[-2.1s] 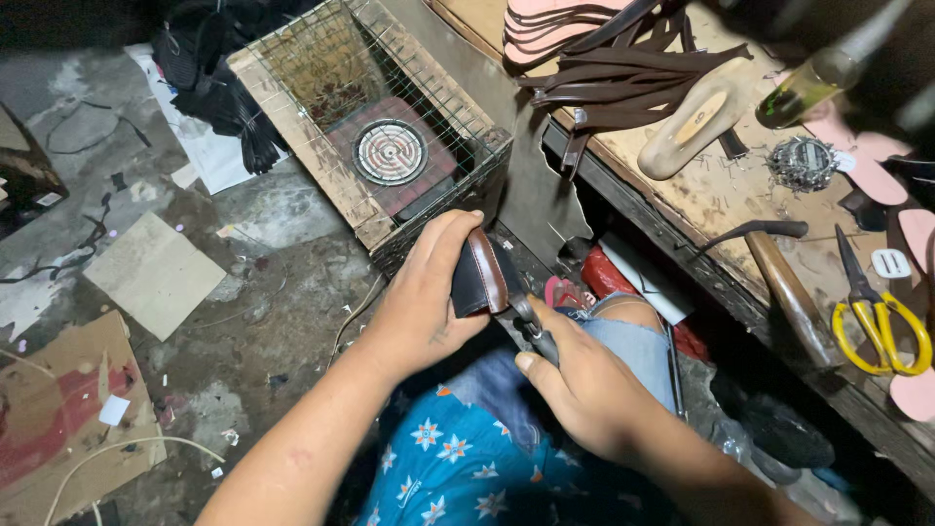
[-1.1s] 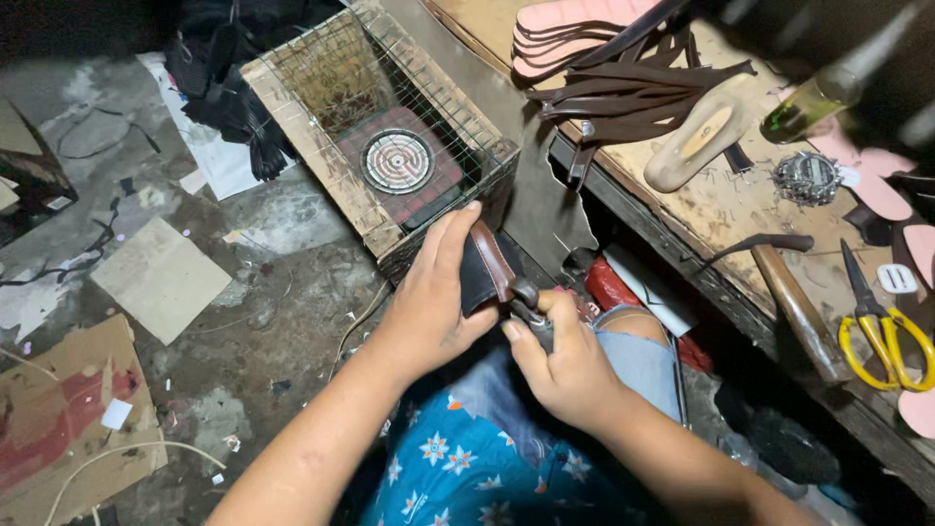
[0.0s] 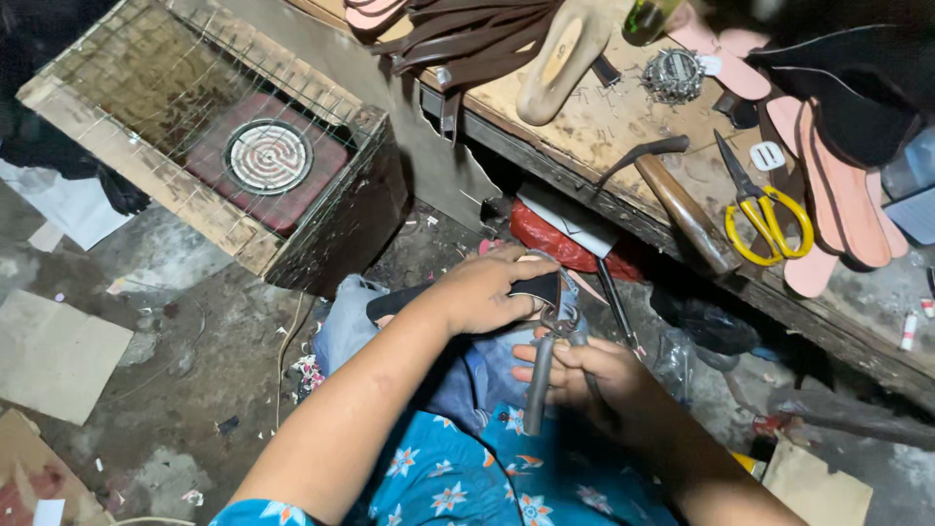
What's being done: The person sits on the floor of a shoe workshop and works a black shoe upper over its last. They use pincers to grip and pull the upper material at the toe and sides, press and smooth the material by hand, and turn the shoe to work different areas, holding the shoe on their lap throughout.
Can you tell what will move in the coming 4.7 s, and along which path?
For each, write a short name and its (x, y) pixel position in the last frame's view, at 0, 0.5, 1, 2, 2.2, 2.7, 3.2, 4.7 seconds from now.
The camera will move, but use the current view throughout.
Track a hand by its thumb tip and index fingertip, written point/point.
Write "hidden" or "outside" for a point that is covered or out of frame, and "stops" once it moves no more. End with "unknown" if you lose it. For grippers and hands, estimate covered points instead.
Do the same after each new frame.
black shoe on wooden last: (475, 292) (500, 303) (483, 363) (456, 360) (459, 361) (446, 375) (431, 352) (398, 342)
metal pincers: (555, 358) (563, 366) (556, 403) stops
left hand: (538, 309)/(558, 265) (535, 284)/(543, 252) (518, 290)/(526, 259) (481, 310)/(475, 264) (444, 315)/(461, 268) (440, 402)/(446, 330) (456, 381)/(426, 327) (314, 281)/(339, 281)
right hand: (569, 346)/(537, 343) (554, 377)/(537, 381) (545, 327)/(546, 317) (532, 301)/(523, 282) (511, 318)/(489, 305) (497, 375)/(492, 322) (487, 354)/(481, 318) (542, 444)/(510, 351)

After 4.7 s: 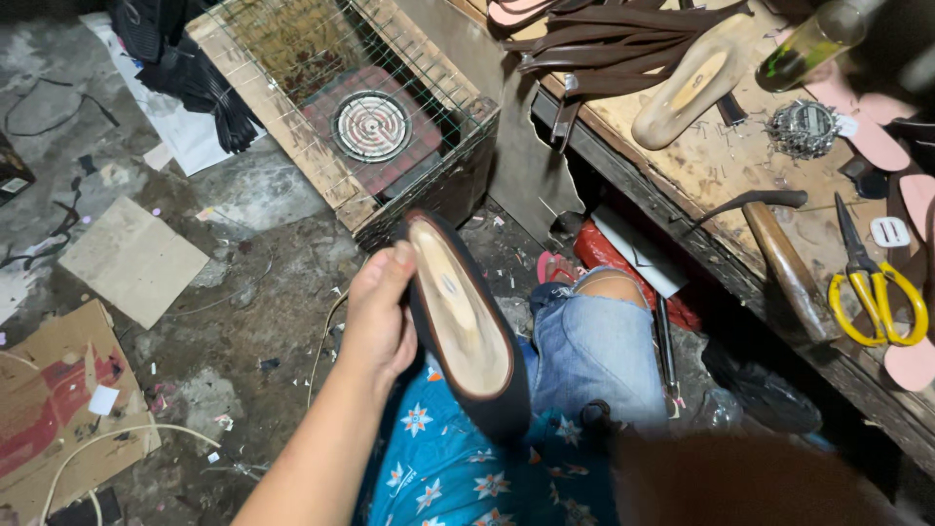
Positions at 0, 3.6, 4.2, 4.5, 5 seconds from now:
black shoe on wooden last: (465, 324) (359, 115) (259, 306) (473, 356) (530, 322)
metal pincers: (602, 418) hidden hidden hidden (620, 408)
left hand: (404, 248)/(423, 254) (339, 137)/(345, 137) (259, 360)/(269, 339) (381, 378)/(405, 366) (450, 315)/(429, 332)

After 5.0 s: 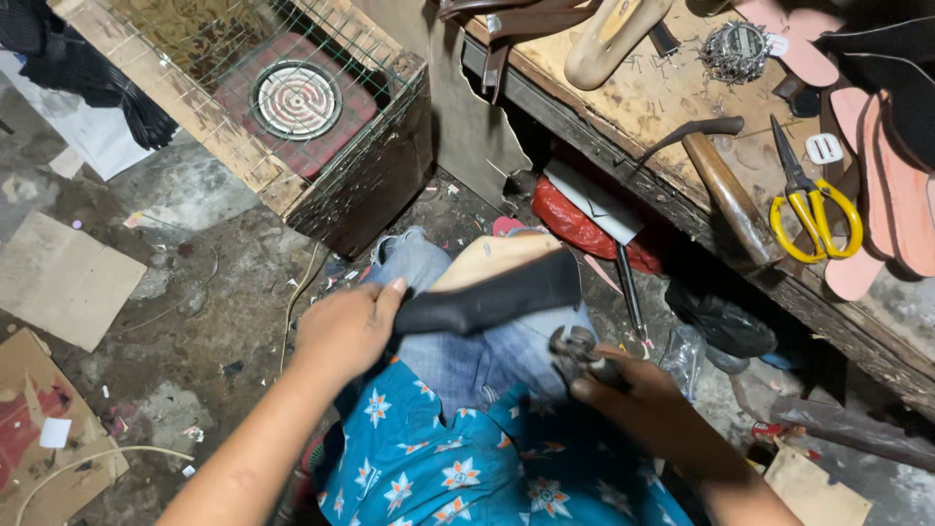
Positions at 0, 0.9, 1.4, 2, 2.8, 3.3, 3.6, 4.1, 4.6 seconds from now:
black shoe on wooden last: (489, 286) (484, 284) (487, 281) (496, 272) (470, 276) (465, 275) (469, 276) (476, 273) (473, 264)
metal pincers: (587, 359) (566, 316) (549, 308) (553, 332) (514, 332) (468, 327) (467, 333) (467, 324) (501, 307)
left hand: (405, 291)/(388, 311) (515, 308)/(514, 260) (529, 280)/(513, 245) (536, 286)/(519, 259) (421, 302)/(386, 261) (416, 324)/(421, 291) (422, 326)/(426, 290) (432, 329)/(429, 273) (446, 297)/(436, 253)
right hand: (586, 396)/(574, 378) (575, 343)/(578, 315) (567, 337)/(571, 322) (576, 356)/(563, 319) (513, 367)/(493, 320) (469, 354)/(462, 304) (479, 363)/(484, 335) (479, 351)/(488, 332) (521, 334)/(514, 292)

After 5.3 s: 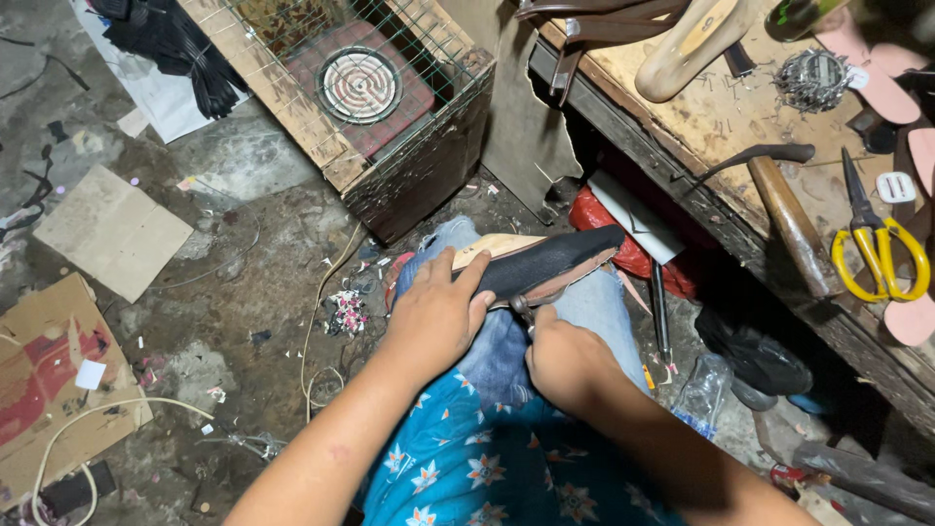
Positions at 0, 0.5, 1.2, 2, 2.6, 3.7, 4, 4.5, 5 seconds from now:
metal pincers: (526, 313) (541, 311) (550, 313) (556, 302) (557, 303) (580, 294) stops
left hand: (494, 299)/(488, 252) (511, 296)/(505, 244) (521, 293)/(516, 238) (525, 293)/(516, 238) (536, 286)/(528, 230) (549, 282)/(532, 235) stops
right hand: (538, 349)/(550, 334) (560, 339)/(567, 325) (579, 337)/(581, 327) (584, 333)/(586, 320) (584, 330)/(586, 316) (604, 318)/(604, 300) (608, 315)/(609, 278) (597, 315)/(609, 286) (585, 310)/(597, 293)

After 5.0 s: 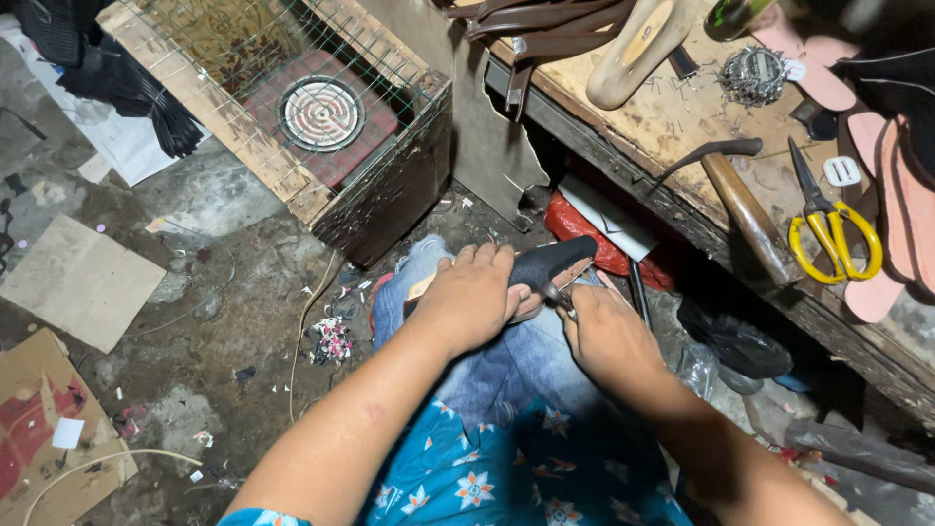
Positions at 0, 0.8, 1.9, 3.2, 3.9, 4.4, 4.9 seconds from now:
black shoe on wooden last: (504, 279) (501, 277) (502, 281) (503, 281) (507, 300) (508, 297) (509, 292)
metal pincers: (561, 301) (548, 297) (562, 299) (574, 395) stops
wooden-handled cobbler's hammer: (738, 202) (738, 202) (738, 202) (739, 198) (598, 300) (584, 315) (524, 315)
left hand: (522, 294)/(507, 251) (528, 287)/(531, 239) (536, 283)/(523, 260) (538, 292)/(521, 256) (519, 324)/(538, 276) (473, 323)/(479, 283) (453, 322)/(468, 282)
right hand: (565, 316)/(575, 298) (571, 324)/(572, 306) (570, 324)/(570, 296) (722, 225)/(758, 205) (595, 336)/(611, 324) (580, 346)/(599, 332) (530, 348)/(550, 336)

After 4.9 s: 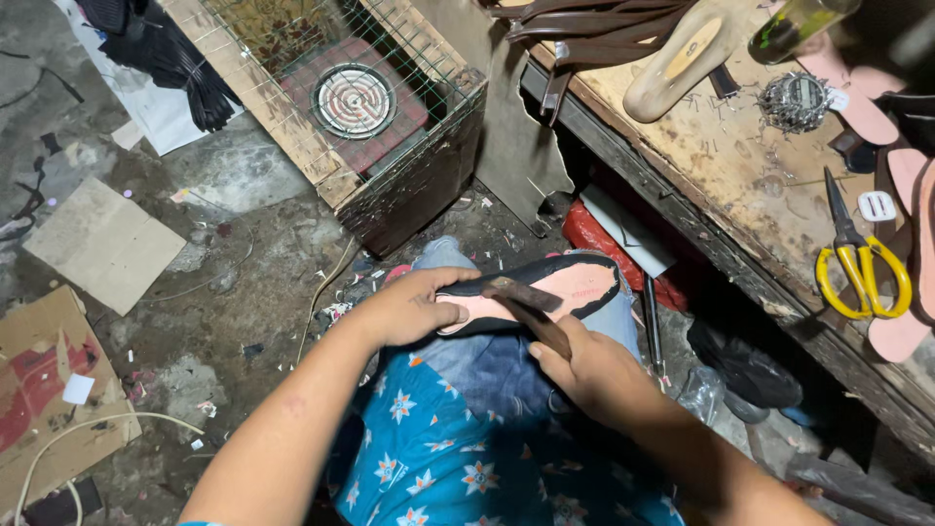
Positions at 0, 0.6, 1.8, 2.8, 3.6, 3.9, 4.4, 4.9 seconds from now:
black shoe on wooden last: (523, 295) (529, 300) (529, 314) (513, 261) (476, 297) (491, 289) (492, 294) (478, 284)
metal pincers: (582, 404) (582, 404) (582, 404) (582, 404) (583, 409) (583, 410) (550, 356) (513, 336)
wooden-handled cobbler's hammer: (538, 320) (716, 324) (628, 324) (784, 248) stops
left hand: (465, 319)/(483, 282) (462, 322)/(485, 285) (469, 353)/(480, 296) (480, 250)/(466, 211) (480, 295)/(459, 282) (471, 294)/(448, 274) (466, 336)/(455, 281) (476, 344)/(460, 287)
right hand: (540, 354)/(560, 344) (648, 334)/(650, 320) (632, 361)/(632, 314) (570, 303)/(582, 263) (496, 299)/(501, 286) (579, 429)/(593, 384) (545, 381)/(528, 365) (518, 362)/(522, 314)

